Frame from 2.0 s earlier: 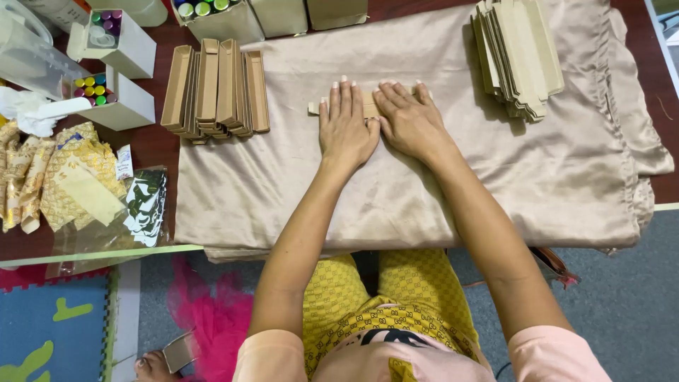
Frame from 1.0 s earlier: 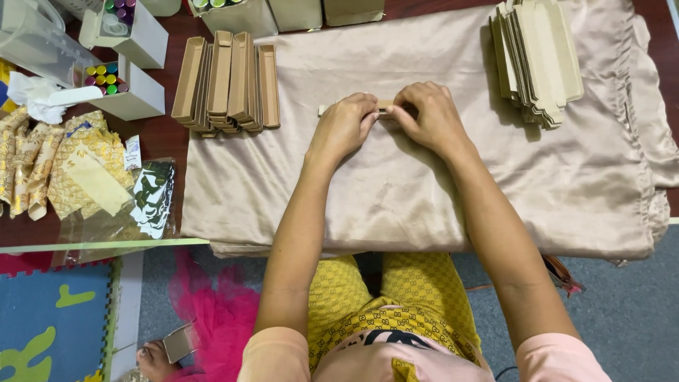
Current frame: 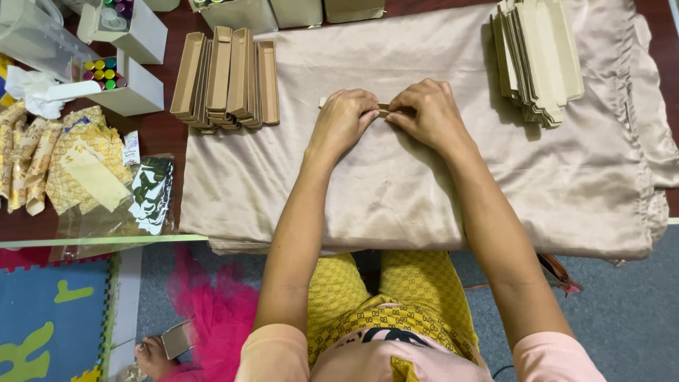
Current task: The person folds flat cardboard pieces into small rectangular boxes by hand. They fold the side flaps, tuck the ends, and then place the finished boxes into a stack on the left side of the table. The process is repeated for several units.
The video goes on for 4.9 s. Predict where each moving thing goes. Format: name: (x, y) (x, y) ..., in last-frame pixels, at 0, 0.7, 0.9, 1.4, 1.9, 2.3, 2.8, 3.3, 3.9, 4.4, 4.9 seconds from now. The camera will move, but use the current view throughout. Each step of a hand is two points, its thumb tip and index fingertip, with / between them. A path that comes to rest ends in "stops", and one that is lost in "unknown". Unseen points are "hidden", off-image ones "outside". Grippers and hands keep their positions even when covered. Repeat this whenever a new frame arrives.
narrow brown cardboard box: (383, 108) (388, 109) (383, 127) (397, 140) (395, 145) (396, 145) (396, 148) (396, 149) (397, 148) (401, 142) (390, 111)
left hand: (376, 113)/(380, 114) (376, 125)/(387, 97) (390, 140)/(393, 103) (394, 120)/(393, 100) (392, 131)/(393, 100) (393, 131)/(385, 92) (392, 136)/(394, 106) (394, 135)/(390, 105) (394, 136)/(390, 104) (377, 116)/(381, 90) (366, 126)/(370, 107)
right hand: (390, 119)/(391, 111) (408, 99)/(411, 82) (407, 98)/(407, 86) (403, 110)/(404, 89) (399, 107)/(394, 100) (402, 109)/(398, 94) (397, 109)/(395, 100) (392, 110)/(393, 106) (405, 104)/(398, 100) (387, 133)/(386, 97) (398, 120)/(395, 114)

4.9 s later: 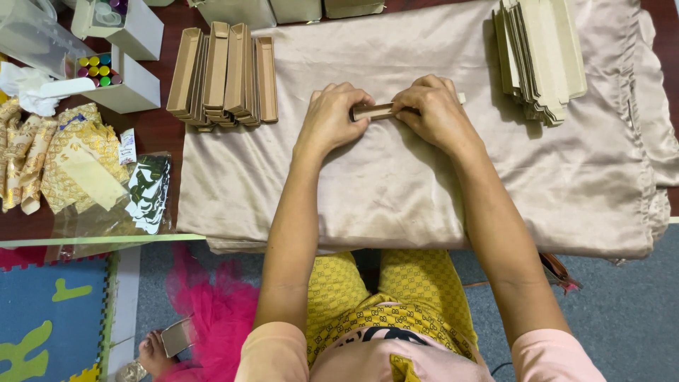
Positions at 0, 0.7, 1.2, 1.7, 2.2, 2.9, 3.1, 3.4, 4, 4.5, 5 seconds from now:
narrow brown cardboard box: (392, 109) (383, 128) (396, 137) (396, 145) (397, 144) (397, 148) (397, 148) (397, 147) (397, 145) (409, 125) (386, 111)
left hand: (367, 125)/(371, 106) (380, 145)/(395, 98) (393, 134)/(387, 90) (393, 140)/(394, 102) (393, 141)/(382, 95) (393, 145)/(395, 103) (393, 145)/(393, 102) (394, 145)/(390, 102) (392, 143)/(387, 99) (376, 124)/(381, 97) (373, 122)/(371, 117)
right hand: (399, 118)/(397, 112) (402, 95)/(412, 84) (400, 106)/(400, 91) (402, 106)/(398, 96) (400, 106)/(397, 98) (396, 107)/(397, 102) (396, 107)/(396, 102) (395, 107)/(395, 103) (403, 99)/(398, 95) (384, 131)/(385, 111) (397, 122)/(400, 114)

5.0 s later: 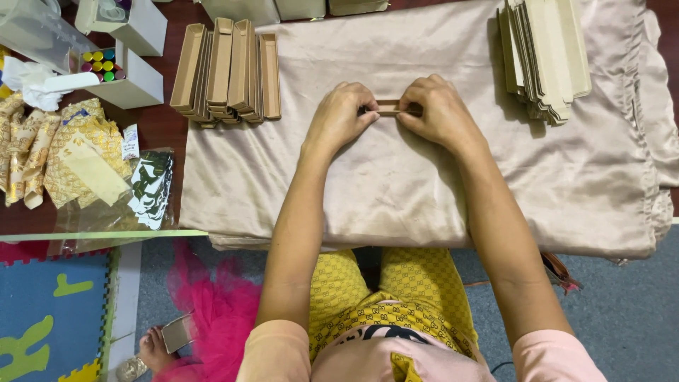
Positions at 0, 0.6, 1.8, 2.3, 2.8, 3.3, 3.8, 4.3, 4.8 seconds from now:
narrow brown cardboard box: (389, 107) (391, 103) (370, 93) (405, 81) (405, 102) (390, 103) (368, 100) (382, 84) (408, 82)
left hand: (377, 118)/(374, 112) (381, 111)/(379, 108) (381, 116)/(385, 113) (387, 119)/(385, 109) (376, 114)/(376, 111) (380, 116)/(377, 110) (383, 123)/(385, 116) (382, 115)/(387, 112) (393, 125)/(388, 112)
right hand: (400, 118)/(404, 110) (400, 113)/(406, 105) (397, 125)/(395, 120) (393, 125)/(393, 106) (418, 108)/(421, 101) (410, 117)/(418, 111) (396, 129)/(401, 125) (392, 128)/(396, 125) (399, 125)/(398, 111)

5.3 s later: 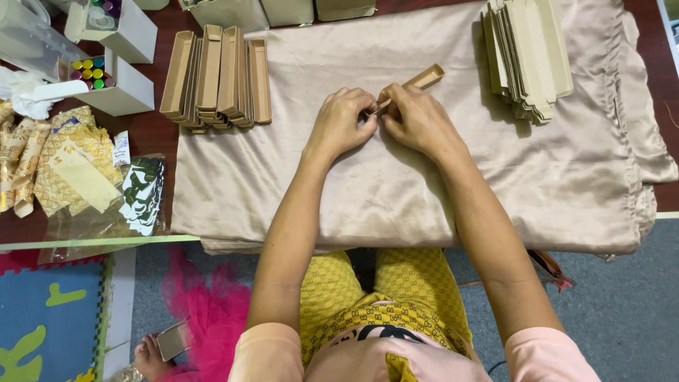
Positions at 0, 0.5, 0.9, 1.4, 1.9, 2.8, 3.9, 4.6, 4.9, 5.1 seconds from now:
narrow brown cardboard box: (403, 91) (387, 108) (369, 104) (357, 101) (377, 88) (388, 110) (365, 86) (396, 93) (389, 102) (377, 106)
right hand: (387, 120)/(384, 103) (391, 118)/(394, 113) (388, 119)/(393, 114) (386, 133)/(389, 125) (379, 135)/(382, 114) (397, 119)/(401, 111) (378, 129)/(388, 121) (396, 113)/(390, 91) (400, 112)/(402, 104) (394, 117)/(399, 110)

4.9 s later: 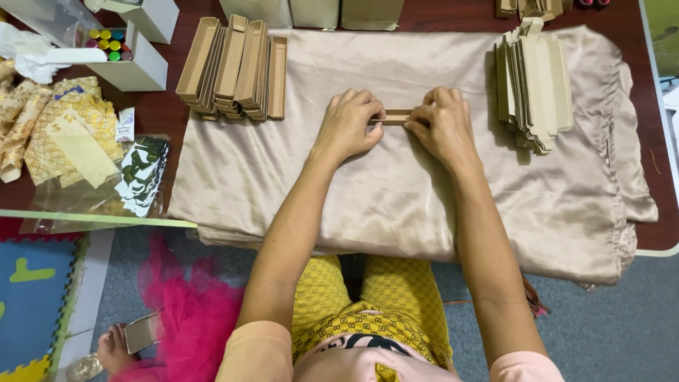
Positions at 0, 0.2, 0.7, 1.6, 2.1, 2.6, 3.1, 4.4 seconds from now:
narrow brown cardboard box: (401, 117) (389, 119) (385, 118) (391, 105) (293, 62) (275, 69) (277, 68) (279, 75)
left hand: (380, 131)/(377, 124) (376, 127)/(373, 123) (371, 124)/(371, 119) (352, 112)/(356, 113) (287, 100)/(277, 94) (288, 104)/(277, 104) (293, 108)/(281, 99) (478, 119)/(525, 76)
right hand: (410, 128)/(413, 121) (404, 131)/(410, 125) (406, 135)/(409, 127) (420, 118)/(424, 96) (415, 106)/(429, 84) (415, 109)/(426, 91) (415, 109)/(425, 93) (532, 86)/(531, 85)

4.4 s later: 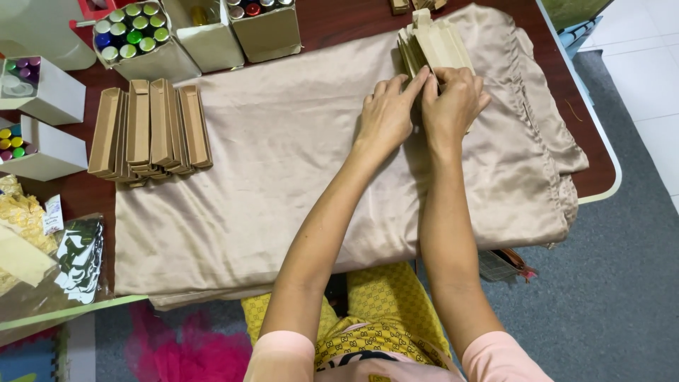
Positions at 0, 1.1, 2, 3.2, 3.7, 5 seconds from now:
flat cardboard box blank: (443, 62) (322, 122) (319, 124) (325, 129) (320, 122) (320, 129)
left hand: (396, 117)/(424, 68) (306, 140)/(305, 138) (296, 141)/(299, 132) (317, 140)/(321, 125) (325, 146)/(311, 116) (314, 140)/(317, 139)
right hand: (433, 76)/(432, 75) (331, 128)/(327, 123) (349, 122)/(347, 114) (334, 129)/(325, 126) (325, 134)/(336, 104) (323, 130)/(330, 126)

